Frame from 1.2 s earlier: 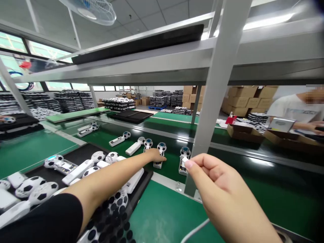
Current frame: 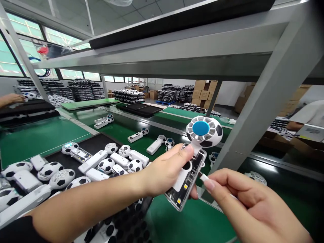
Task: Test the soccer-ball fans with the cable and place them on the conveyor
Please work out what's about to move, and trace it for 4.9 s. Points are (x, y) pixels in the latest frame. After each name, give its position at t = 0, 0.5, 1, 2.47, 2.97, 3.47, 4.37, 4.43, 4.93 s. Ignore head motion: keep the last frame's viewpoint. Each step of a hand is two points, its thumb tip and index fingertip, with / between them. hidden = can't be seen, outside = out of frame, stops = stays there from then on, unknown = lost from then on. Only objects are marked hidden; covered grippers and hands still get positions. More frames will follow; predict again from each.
white charging cable: (204, 178) (200, 177) (254, 169) (193, 177) (207, 170) (222, 163) (183, 172) (183, 172) (184, 177)
soccer-ball fan: (192, 162) (195, 160) (149, 136) (161, 142) stops
soccer-ball fan: (156, 144) (156, 144) (156, 144) (184, 165) (154, 122) (149, 141) (168, 156) stops
soccer-ball fan: (138, 135) (138, 135) (138, 135) (138, 135) (138, 135) (138, 135) (180, 151) (180, 152) (182, 155)
left hand: (193, 144)/(196, 160) (195, 146)/(193, 156) (165, 138)/(162, 136) (189, 146)/(189, 161) (162, 114)/(168, 122) (158, 137)/(156, 136) (176, 186)/(177, 151) (177, 186)/(179, 151) (181, 183)/(177, 149)
right hand: (201, 180)/(196, 188) (208, 175)/(206, 189) (258, 169)/(252, 191) (193, 173)/(192, 187) unknown

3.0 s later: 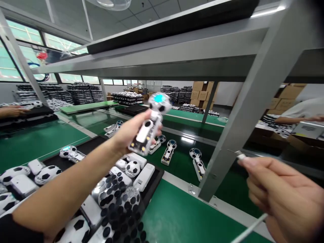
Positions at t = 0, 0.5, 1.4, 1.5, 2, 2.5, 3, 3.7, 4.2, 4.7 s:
white charging cable: (199, 170) (213, 162) (176, 172) (177, 172) (178, 177) (183, 173) (187, 168) (138, 201) (144, 196) (153, 189)
soccer-ball fan: (150, 124) (147, 143) (165, 158) stops
soccer-ball fan: (169, 152) (169, 152) (173, 152) (174, 152) (175, 156) (148, 120) (155, 148) (146, 154) stops
soccer-ball fan: (72, 154) (72, 154) (72, 154) (72, 154) (72, 154) (72, 154) (72, 154) (72, 154) (72, 154) (88, 146)
left hand: (157, 116)/(163, 123) (156, 139)/(154, 138) (170, 186)/(173, 152) (171, 186)/(174, 151) (176, 183)/(172, 150) (154, 136)/(147, 121) (161, 151)/(155, 146) (125, 221)/(127, 183) (107, 164)/(103, 151) (101, 149)/(96, 147)

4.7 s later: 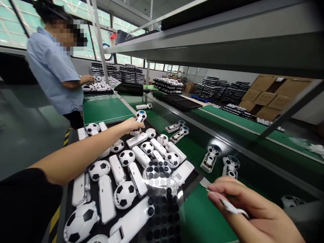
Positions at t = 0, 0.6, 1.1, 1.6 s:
white charging cable: (225, 203) (197, 196) (192, 200) (183, 199)
soccer-ball fan: (139, 122) (192, 172) stops
left hand: (148, 128)/(143, 125) (195, 211)/(187, 171) (189, 207)/(186, 167) (187, 198)/(187, 171)
right hand: (211, 190)/(207, 191) (197, 190)/(185, 188) (191, 194)/(182, 191) (191, 194)/(179, 195)

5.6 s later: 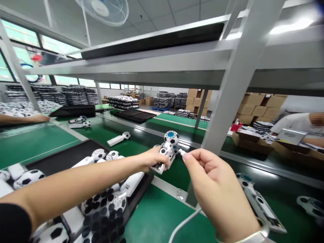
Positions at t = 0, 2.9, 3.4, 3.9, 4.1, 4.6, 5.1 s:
white charging cable: (183, 153) hidden (173, 162) (216, 152) (217, 152) (164, 154) (150, 164)
soccer-ball fan: hidden (156, 154) (162, 150) (176, 156) (183, 159) hidden hidden
soccer-ball fan: (119, 139) (119, 139) (119, 139) (119, 139) (156, 151) (147, 143) (135, 159)
left hand: (177, 163)/(173, 158) (149, 140)/(159, 159) (175, 149)/(169, 150) unknown

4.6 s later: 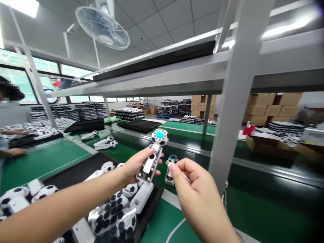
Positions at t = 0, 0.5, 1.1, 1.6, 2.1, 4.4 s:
white charging cable: (170, 165) (157, 177) (157, 184) (221, 156) (166, 170) (151, 196)
soccer-ball fan: (152, 156) (154, 176) (158, 178) (149, 146) hidden hidden
left hand: (154, 149)/(160, 155) (148, 152)/(160, 162) (148, 156)/(160, 165) (152, 141)/(155, 148) unknown
right hand: (171, 163)/(175, 182) (154, 172)/(161, 193) (154, 179)/(164, 197) (205, 159)/(209, 171) (164, 170)/(174, 191) (140, 200)/(147, 198)

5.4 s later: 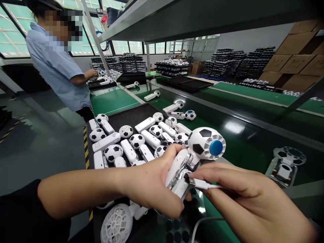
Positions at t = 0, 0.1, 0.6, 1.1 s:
white charging cable: (201, 184) (202, 186) (196, 190) (191, 185)
left hand: (181, 219)/(191, 161) (182, 219)/(190, 161) (178, 219)/(191, 167) (175, 210)/(188, 160)
right hand: (203, 181)/(185, 182) (203, 181)/(185, 185) (204, 188)/(189, 191) (208, 185)/(206, 185)

